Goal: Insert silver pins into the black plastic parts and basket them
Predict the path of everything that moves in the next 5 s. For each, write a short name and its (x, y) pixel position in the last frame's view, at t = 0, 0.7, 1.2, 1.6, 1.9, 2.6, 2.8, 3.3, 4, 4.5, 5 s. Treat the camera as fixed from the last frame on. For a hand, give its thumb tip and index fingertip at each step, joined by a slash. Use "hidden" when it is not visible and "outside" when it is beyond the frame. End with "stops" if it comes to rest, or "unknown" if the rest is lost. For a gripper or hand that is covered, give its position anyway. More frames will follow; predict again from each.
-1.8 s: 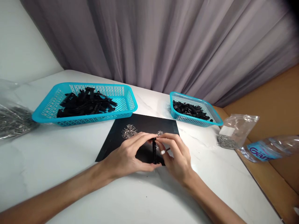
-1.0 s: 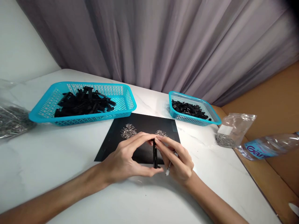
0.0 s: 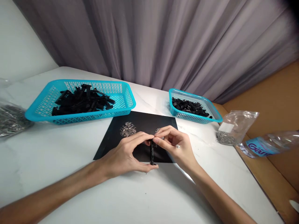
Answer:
black plastic part: (152, 152) (147, 148) (150, 148) (149, 150) (146, 149) (126, 110) (125, 110) (134, 123) (141, 133) (140, 131) (137, 128)
thin white-tipped metal tool: (177, 146) (164, 140) (158, 140) (154, 141) (154, 141) (152, 136) (152, 135) (151, 132) (154, 137) (154, 138) (155, 134)
left hand: (154, 164)/(155, 141) (150, 159)/(154, 137) (152, 161)/(156, 139) (153, 162)/(155, 143) (149, 161)/(152, 139) (134, 115)/(129, 106) (133, 116)/(128, 107) (139, 137)/(136, 113) (144, 147)/(145, 120) (143, 143)/(144, 118) (144, 141)/(142, 115)
right hand: (155, 139)/(157, 141) (164, 142)/(156, 139) (162, 142)/(153, 133) (163, 144)/(152, 134) (157, 142)/(152, 133) (134, 140)/(133, 127) (135, 137)/(133, 128) (147, 133)/(145, 135) (148, 140)/(149, 140) (148, 142)/(149, 141) (151, 136)/(151, 136)

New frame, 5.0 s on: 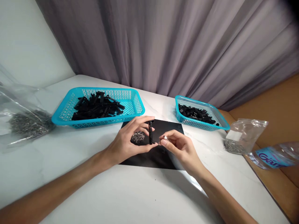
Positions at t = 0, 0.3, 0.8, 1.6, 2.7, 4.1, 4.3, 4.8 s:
black plastic part: (150, 133) (152, 137) (151, 133) (155, 138) (155, 146) (154, 142) stops
thin white-tipped metal tool: (167, 139) (167, 138) (165, 141) (168, 143) (165, 148) (162, 152) (159, 153) (170, 142)
left hand: (156, 145)/(155, 120) (156, 148)/(156, 122) (152, 145)/(155, 120) (156, 151)/(158, 125) (157, 156)/(161, 135) (156, 151)/(160, 130) (156, 151)/(160, 131) (156, 150)/(157, 130)
right hand: (163, 141)/(162, 141) (160, 143)/(164, 138) (159, 143)/(160, 142) (161, 144)/(159, 148) (154, 160)/(160, 158) (165, 154)/(157, 153) (165, 154)/(154, 153) (163, 142)/(169, 147)

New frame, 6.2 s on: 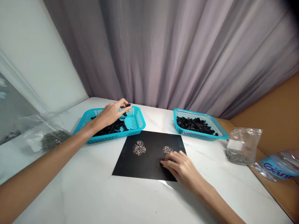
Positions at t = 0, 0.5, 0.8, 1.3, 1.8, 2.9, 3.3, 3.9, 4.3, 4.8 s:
black plastic part: (127, 106) (147, 152) (150, 155) (154, 150) (155, 154) (156, 152) (157, 152) (153, 149) (158, 150) (163, 158)
left hand: (131, 108)/(129, 107) (158, 146)/(157, 148) (157, 153)/(158, 141) (162, 163)/(160, 144) (162, 163)/(162, 147) (159, 164)/(158, 140) (162, 164)/(161, 143) (162, 157)/(157, 145) (162, 157)/(165, 158) (166, 170)/(164, 147)
right hand: (166, 164)/(161, 164) (163, 163)/(159, 164) (164, 163)/(164, 165) (164, 163)/(163, 165) (164, 161)/(162, 162) (169, 156)/(169, 157) (164, 162)/(162, 163) (169, 157)/(168, 158) (172, 153)/(171, 156) (171, 150)/(171, 152)

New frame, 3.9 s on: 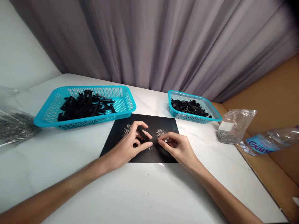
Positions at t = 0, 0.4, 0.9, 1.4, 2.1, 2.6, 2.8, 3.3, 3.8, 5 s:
black plastic part: (142, 134) (148, 135) (153, 143) (155, 144) (154, 145) (155, 145) (155, 147) (153, 145) (154, 147) (125, 111)
thin white-tipped metal tool: hidden hidden (169, 135) (168, 138) (169, 150) (168, 136) (167, 136) (165, 135) (160, 138) hidden
left hand: (152, 142)/(146, 130) (153, 142)/(156, 142) (156, 155)/(154, 131) (157, 156)/(156, 133) (159, 159)/(157, 134) (158, 161)/(157, 134) (158, 161)/(158, 136) (154, 158)/(157, 133) (154, 159)/(159, 135) (134, 122)/(126, 106)
right hand: (160, 141)/(159, 143) (163, 138)/(162, 140) (163, 135)/(162, 136) (160, 135)/(157, 137) (160, 141)/(153, 136) (159, 134)/(158, 134) (158, 136)/(159, 137) (167, 138)/(161, 132) (164, 139)/(159, 139) (137, 147)/(133, 141)

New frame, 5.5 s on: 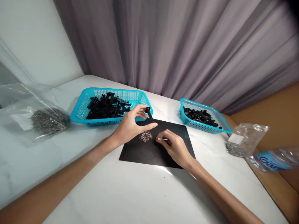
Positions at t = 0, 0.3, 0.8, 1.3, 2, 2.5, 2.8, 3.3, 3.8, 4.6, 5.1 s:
black plastic part: (149, 114) (150, 116) (151, 117) (162, 132) (164, 135) (164, 136) (164, 136) (166, 143) (167, 145) stops
thin white-tipped metal tool: (163, 139) (164, 139) (169, 139) (175, 140) (178, 139) (176, 142) (174, 145) (175, 149) (179, 151) (181, 154) (176, 152)
left hand: (157, 125)/(150, 110) (158, 127)/(150, 111) (159, 128)/(151, 112) (164, 145)/(166, 124) (165, 146)/(166, 125) (163, 145)/(167, 127) (162, 144)/(168, 127) (162, 150)/(171, 133) (166, 154)/(172, 135) (168, 157)/(174, 137) (166, 153)/(176, 134)
right hand: (158, 140)/(156, 140) (159, 140)/(156, 141) (155, 155)/(151, 147) (171, 140)/(170, 142) (174, 139)/(173, 141) (168, 143)/(168, 144) (168, 147)/(167, 147) (167, 153)/(168, 155) (175, 154)/(171, 158) (178, 158)/(173, 162) (170, 155)/(171, 158)

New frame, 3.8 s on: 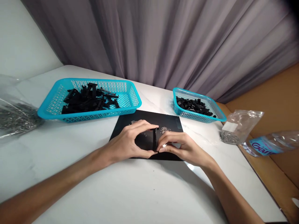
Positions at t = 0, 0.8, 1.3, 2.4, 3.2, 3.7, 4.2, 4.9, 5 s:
black plastic part: hidden hidden hidden hidden hidden hidden (108, 93) (154, 129) (155, 130)
thin white-tipped metal tool: (166, 146) (167, 149) (164, 147) (158, 148) (199, 104) (162, 154) (164, 137) (166, 130) (166, 129)
left hand: (153, 150)/(160, 128) (155, 153)/(161, 131) (153, 148)/(162, 127) (151, 145)/(157, 124) (123, 100)/(123, 96) (116, 103)/(116, 105) (111, 81)/(112, 86) (155, 130)/(152, 126) (155, 134)/(156, 128)
right hand: (161, 150)/(158, 153) (164, 153)/(159, 158) (156, 151)/(158, 153) (164, 149)/(154, 149) (199, 104)/(195, 106) (159, 158)/(151, 145) (162, 139)/(160, 141) (157, 134)/(156, 130) (159, 133)/(158, 132)

